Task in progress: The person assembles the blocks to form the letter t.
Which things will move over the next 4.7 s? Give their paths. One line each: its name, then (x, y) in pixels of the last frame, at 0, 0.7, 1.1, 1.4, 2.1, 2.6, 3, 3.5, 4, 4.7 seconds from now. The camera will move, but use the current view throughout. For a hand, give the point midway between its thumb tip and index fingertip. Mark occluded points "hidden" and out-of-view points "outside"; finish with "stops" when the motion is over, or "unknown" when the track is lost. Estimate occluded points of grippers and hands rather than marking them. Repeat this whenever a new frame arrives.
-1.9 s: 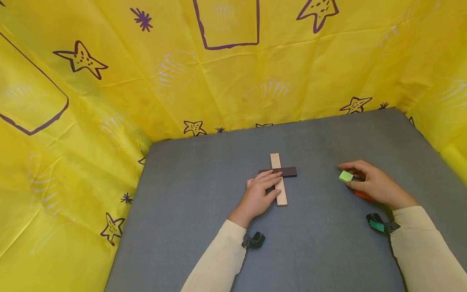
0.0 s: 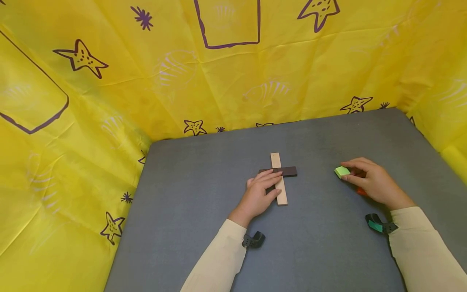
small green square block: (341, 172) (328, 176) (315, 185) (304, 196) (294, 212) (293, 212) (290, 212) (287, 212) stops
right hand: (341, 172) (327, 177) (314, 186) (302, 198) (294, 212) (294, 214) (290, 213) (290, 214) (289, 214) (290, 206)

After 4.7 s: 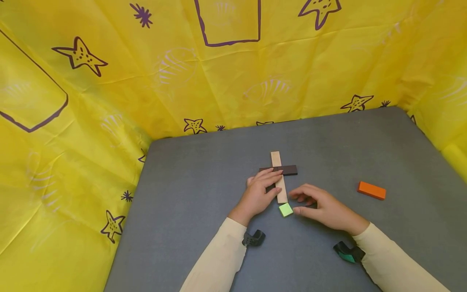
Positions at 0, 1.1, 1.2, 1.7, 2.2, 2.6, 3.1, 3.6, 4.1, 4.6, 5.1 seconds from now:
orange rectangular block: (372, 191) (372, 191) (372, 191) (372, 191) (372, 191) (372, 191) (372, 191) (372, 190) (372, 189) (367, 189) (361, 189)
right hand: (290, 204) (330, 175) (333, 175) (353, 169) (372, 165) (374, 168) (365, 180) (366, 188) (365, 189) (364, 190) (358, 190)

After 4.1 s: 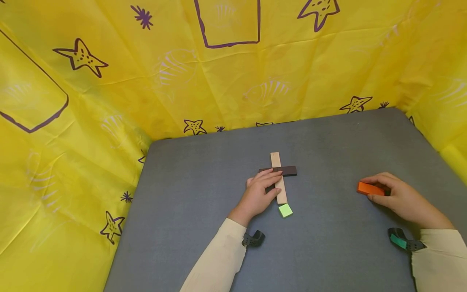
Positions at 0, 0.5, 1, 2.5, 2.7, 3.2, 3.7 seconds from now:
orange rectangular block: (371, 190) (366, 190) (360, 190) (317, 209) (311, 213) (306, 216) (305, 217)
right hand: (364, 189) (363, 190) (357, 191) (312, 212) (307, 217) (301, 219) (299, 220)

